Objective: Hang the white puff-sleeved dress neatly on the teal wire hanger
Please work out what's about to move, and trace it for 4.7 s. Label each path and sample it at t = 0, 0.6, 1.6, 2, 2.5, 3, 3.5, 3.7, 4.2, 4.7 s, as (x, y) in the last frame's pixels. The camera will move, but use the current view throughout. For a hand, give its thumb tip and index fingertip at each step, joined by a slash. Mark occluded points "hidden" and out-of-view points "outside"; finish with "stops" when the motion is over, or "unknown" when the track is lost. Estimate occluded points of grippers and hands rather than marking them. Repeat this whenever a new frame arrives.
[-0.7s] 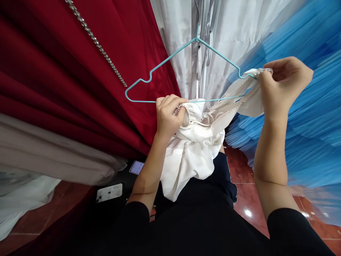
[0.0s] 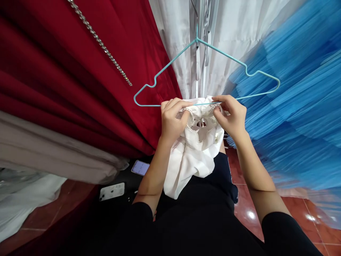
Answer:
white puff-sleeved dress: (194, 146) (186, 149) (188, 150) (191, 140) (190, 141) (199, 161) (200, 159) (201, 159) (203, 153) (196, 153)
left hand: (187, 108)/(194, 107) (126, 114)/(116, 113) (150, 78)/(147, 69) (199, 161)/(191, 140) (187, 163)/(185, 151) (198, 207)/(204, 177) (195, 115)/(202, 101) (199, 105)/(206, 104) (191, 107)/(201, 109) (191, 106)/(200, 106)
right hand: (219, 108)/(211, 101) (220, 106)/(212, 103) (219, 108)/(211, 107) (216, 110)/(209, 107) (216, 107)/(209, 104) (217, 106)/(210, 102) (218, 107)/(210, 102) (223, 110)/(216, 104) (288, 83)/(299, 79) (228, 76)/(227, 77)

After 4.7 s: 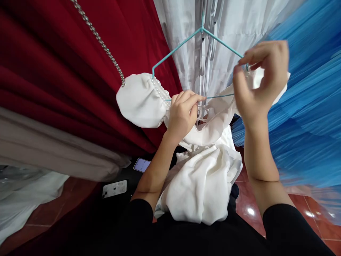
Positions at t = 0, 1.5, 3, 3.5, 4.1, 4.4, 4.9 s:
left hand: (194, 102)/(204, 102) (168, 103)/(170, 98) (171, 109)/(164, 106) (121, 92)/(116, 79) (174, 91)/(179, 92) (197, 101)/(208, 104) (193, 104)/(204, 106)
right hand: (235, 69)/(235, 70) (208, 103)/(199, 100) (213, 107)/(205, 101) (219, 105)/(211, 102) (215, 107)/(209, 102) (224, 109)/(222, 108) (289, 54)/(291, 62)

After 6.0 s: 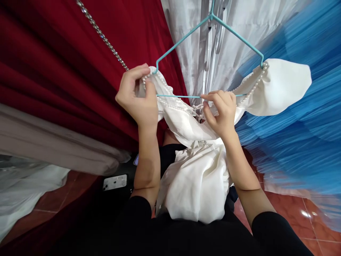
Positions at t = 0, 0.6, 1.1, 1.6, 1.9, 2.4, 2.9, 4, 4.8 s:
white puff-sleeved dress: (198, 149) (199, 151) (201, 153) (203, 153) (204, 152) (204, 154) (203, 153) (202, 153) (205, 150)
left hand: (148, 72)/(148, 67) (162, 107)/(162, 106) (185, 99)/(190, 96) (183, 98)/(190, 99) (183, 99)/(191, 100) (188, 99)/(196, 100) (174, 121)/(175, 119) (204, 100)/(215, 101) (198, 101)/(210, 103)
right hand: (206, 102)/(200, 100) (204, 106)/(194, 97) (203, 109)/(196, 98) (253, 74)/(252, 68) (289, 57)/(283, 63) (218, 109)/(217, 108) (218, 101)/(209, 98) (216, 105)/(211, 101) (304, 75)/(320, 88)

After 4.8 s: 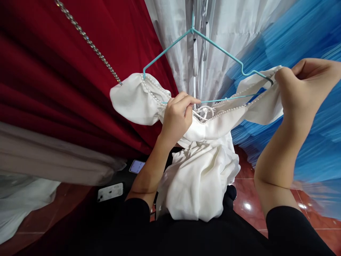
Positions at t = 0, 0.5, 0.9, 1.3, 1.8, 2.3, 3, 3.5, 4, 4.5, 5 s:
white puff-sleeved dress: (200, 149) (197, 151) (194, 149) (192, 150) (192, 151) (196, 151) (199, 150) (199, 152) (192, 152) stops
left hand: (189, 104)/(201, 105) (189, 104)/(200, 105) (180, 100)/(191, 99) (134, 82)/(131, 71) (161, 114)/(160, 112) (179, 105)/(185, 104) (175, 102)/(184, 99) (178, 103)/(188, 101) (159, 119)/(152, 113) (111, 62)/(98, 71) (186, 92)/(184, 87)
right hand: (280, 77)/(292, 88) (263, 47)/(270, 75) (196, 105)/(189, 93) (199, 107)/(188, 103) (199, 107)/(187, 102) (227, 92)/(226, 81) (272, 68)/(269, 63) (216, 106)/(215, 103) (209, 103)/(205, 100) (211, 102)/(206, 103) (212, 104)/(212, 104)

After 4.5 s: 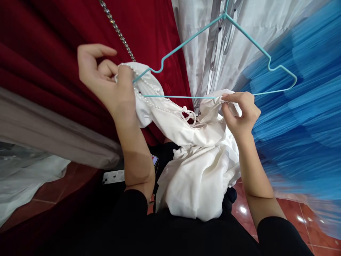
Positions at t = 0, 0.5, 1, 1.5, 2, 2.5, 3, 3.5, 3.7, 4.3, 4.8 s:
white puff-sleeved dress: (198, 149) (198, 150) (204, 150) (203, 149) (204, 147) (206, 148) (205, 148) (203, 148) (206, 147) (198, 147) (201, 147)
teal wire hanger: (222, 61) (221, 60) (219, 61) (220, 61) (217, 60) (216, 61) (216, 62) (214, 61) (214, 60) (217, 59) (213, 59)
left hand: (130, 47)/(116, 57) (204, 87)/(202, 82) (205, 99)/(218, 101) (204, 98)/(218, 100) (203, 99)/(217, 101) (202, 99)/(215, 102) (203, 99)/(216, 102) (201, 99)/(213, 100) (203, 97)/(214, 99) (169, 84)/(161, 63) (148, 89)/(141, 92)
right hand: (227, 100)/(221, 102) (227, 103)/(227, 103) (232, 102)/(230, 101) (288, 107)/(293, 107) (300, 81)/(305, 76) (286, 73)/(289, 67) (269, 68)/(272, 66) (307, 81)/(295, 85) (300, 88)/(282, 83) (210, 99)/(202, 96) (213, 101)/(201, 97)

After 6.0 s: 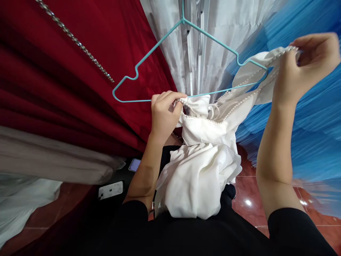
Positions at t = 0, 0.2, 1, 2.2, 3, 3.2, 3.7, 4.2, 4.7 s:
white puff-sleeved dress: (200, 149) (200, 149) (194, 149) (190, 151) (196, 150) (198, 147) (198, 146) (190, 148) (187, 148)
left hand: (178, 102)/(186, 100) (179, 103)/(186, 101) (116, 112)/(106, 101) (123, 77)/(114, 52) (186, 100)/(197, 100) (186, 102)/(200, 102) (183, 102)/(197, 102) (189, 102)/(198, 98) (126, 82)/(124, 68)
right hand: (289, 50)/(286, 50) (262, 89)/(260, 88) (201, 98)/(196, 97) (203, 105)/(197, 104) (245, 103)/(244, 105) (278, 84)/(284, 82) (246, 69)/(250, 64) (195, 98)/(191, 88) (194, 98)/(192, 100)

